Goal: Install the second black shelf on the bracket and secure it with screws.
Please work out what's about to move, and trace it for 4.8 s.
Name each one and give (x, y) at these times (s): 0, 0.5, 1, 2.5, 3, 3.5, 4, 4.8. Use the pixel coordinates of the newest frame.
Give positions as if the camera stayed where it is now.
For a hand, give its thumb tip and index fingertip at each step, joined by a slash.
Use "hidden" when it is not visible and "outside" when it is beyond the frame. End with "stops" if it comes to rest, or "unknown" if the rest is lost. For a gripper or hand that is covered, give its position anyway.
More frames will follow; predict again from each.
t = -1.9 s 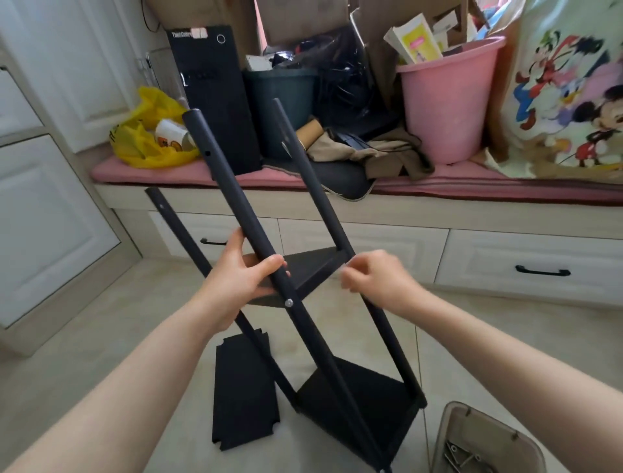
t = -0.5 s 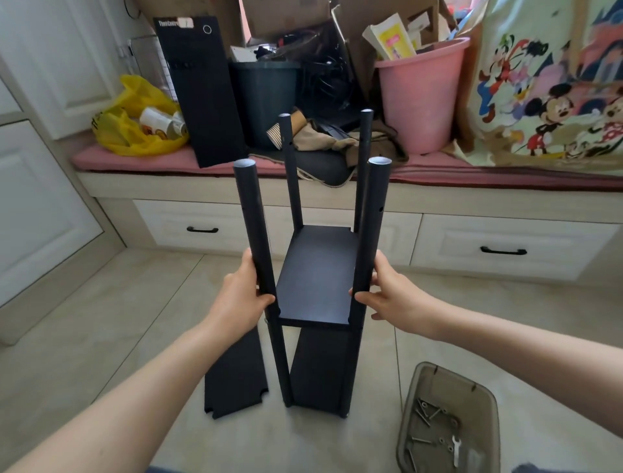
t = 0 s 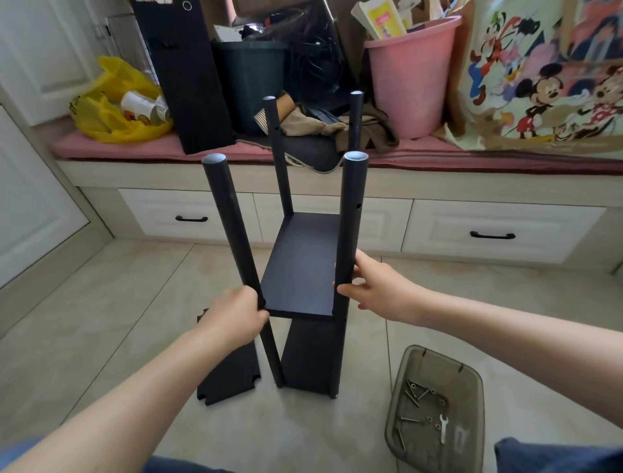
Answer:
silver screw: hidden hidden hidden hidden hidden hidden (357, 322) (347, 330)
left hand: (266, 310)/(256, 319) (330, 329)/(328, 277) (349, 322)/(329, 277) (341, 320)/(324, 293) (343, 321)/(324, 294) (335, 325)/(326, 284) (313, 318)/(317, 325) (328, 309)/(335, 312)
right hand: (339, 284)/(332, 261) (337, 283)/(332, 269) (334, 283)/(330, 271) (410, 434)/(404, 423) (423, 424)/(414, 421) (396, 370)/(389, 371) (356, 330)/(358, 310) (343, 342)/(347, 322)

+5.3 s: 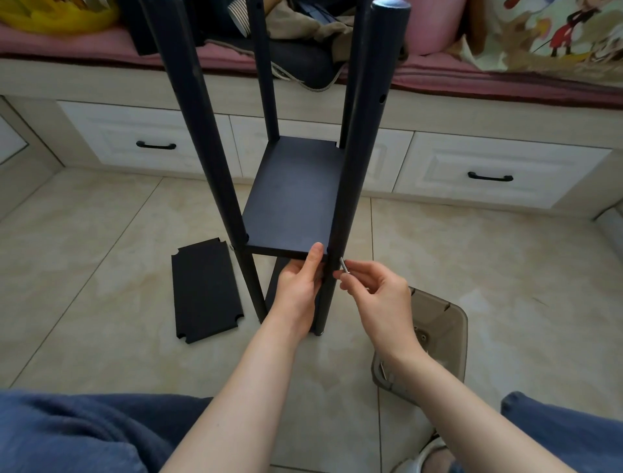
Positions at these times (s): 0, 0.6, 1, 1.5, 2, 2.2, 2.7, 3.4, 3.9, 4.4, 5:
left hand: (320, 245)/(328, 246) (320, 245)/(330, 246) (320, 243)/(330, 245) (321, 242)/(329, 243) (320, 243)/(329, 246) (315, 242)/(325, 246) (329, 250)/(331, 247) (326, 255)/(331, 250) (327, 258)/(331, 248) (327, 254)/(332, 249) (326, 251)/(330, 245)
right hand: (343, 274)/(345, 262) (347, 264)/(346, 259) (344, 267)/(346, 264) (342, 263)/(348, 265) (341, 265)/(347, 265) (344, 265)/(349, 267) (340, 259)/(349, 264) (337, 261)/(352, 264) (341, 265)/(347, 264) stops

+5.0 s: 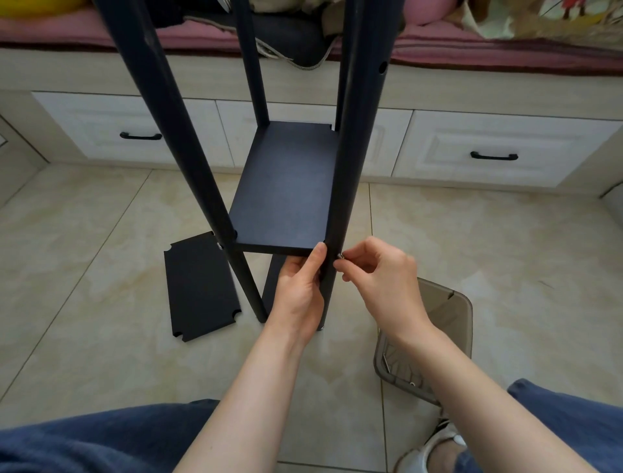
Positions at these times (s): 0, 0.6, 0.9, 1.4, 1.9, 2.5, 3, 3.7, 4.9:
left hand: (321, 246)/(326, 238) (323, 244)/(324, 238) (322, 246)/(320, 237) (321, 245)/(327, 238) (321, 241)/(326, 236) (323, 244)/(327, 238) (322, 254)/(328, 247) (322, 247)/(325, 245) (344, 263)/(333, 232)
right hand: (337, 260)/(343, 261) (338, 257)/(352, 259) (336, 260)/(346, 257) (340, 262)/(324, 223) (343, 267)/(327, 240) (342, 264)/(327, 244) (343, 262)/(330, 244) (345, 260)/(332, 242) (325, 223)/(320, 237)

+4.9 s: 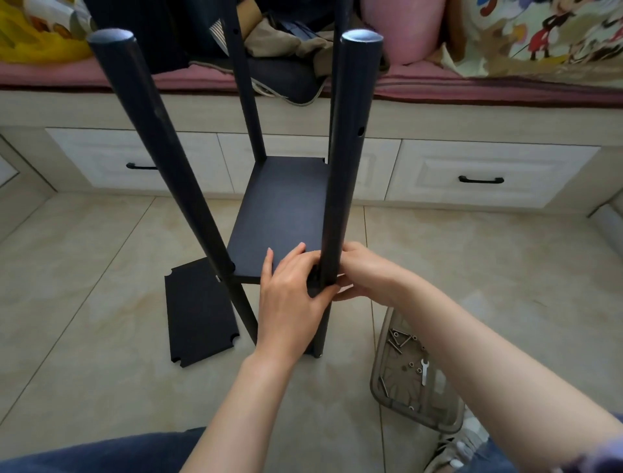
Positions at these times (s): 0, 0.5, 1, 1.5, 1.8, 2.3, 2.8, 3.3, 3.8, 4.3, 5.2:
black four-post shelf rack: (282, 216) (279, 217) (285, 220) (297, 221) (299, 220) (299, 218) (294, 217) (283, 218) (240, 205) (180, 208) (147, 287)
translucent brown hardware box: (419, 369) (419, 369) (419, 369) (419, 369) (419, 369) (398, 348) (376, 347) (378, 332) stops
left hand: (335, 286)/(325, 257) (329, 283)/(313, 253) (328, 280)/(311, 264) (328, 280)/(311, 263) (330, 278)/(315, 261) (331, 279)/(316, 262) (333, 282)/(314, 263) (339, 283)/(329, 264) (270, 260)/(257, 216) (188, 243)/(182, 208) (166, 336)/(155, 318)
right hand: (317, 248)/(313, 261) (321, 251)/(315, 261) (393, 326)/(389, 335) (414, 368)/(414, 362) (418, 361)/(414, 352) (389, 353)/(384, 347) (353, 323)/(351, 318) (329, 265)/(321, 272) (276, 252)/(276, 264) (218, 238)/(222, 249) (193, 296)/(201, 298)

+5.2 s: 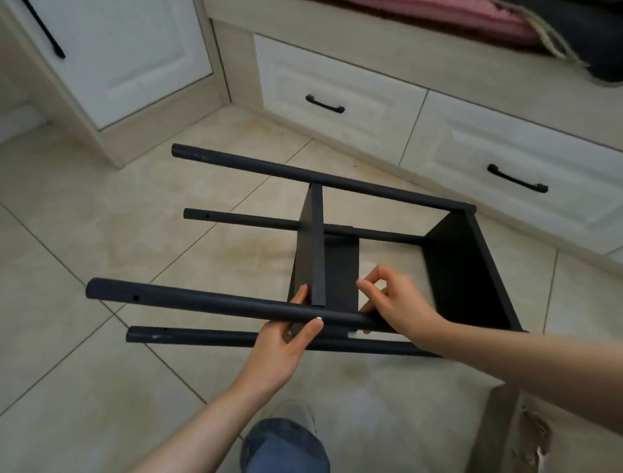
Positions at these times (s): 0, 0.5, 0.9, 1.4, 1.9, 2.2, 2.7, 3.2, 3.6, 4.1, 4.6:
black four-post shelf rack: (314, 249) (304, 268) (304, 266) (304, 265) (303, 289) (298, 295) stops
silver screw: hidden hidden hidden hidden (302, 383) (296, 404) stops
left hand: (323, 321)/(306, 285) (302, 342)/(305, 341) (308, 332)/(272, 327) (307, 340)/(318, 302) (309, 385)/(314, 342) (303, 403)/(308, 357) (303, 404)/(307, 337) (304, 404)/(308, 338) stops
right hand: (356, 282)/(362, 288) (339, 303)/(346, 308) (338, 306)/(346, 310) (335, 312)/(345, 315) (337, 353)/(348, 353) (334, 370)/(342, 373) (308, 364)/(304, 369) (300, 372)/(302, 378) (301, 376)/(302, 379) (296, 377)/(295, 384) (299, 378)/(301, 387)

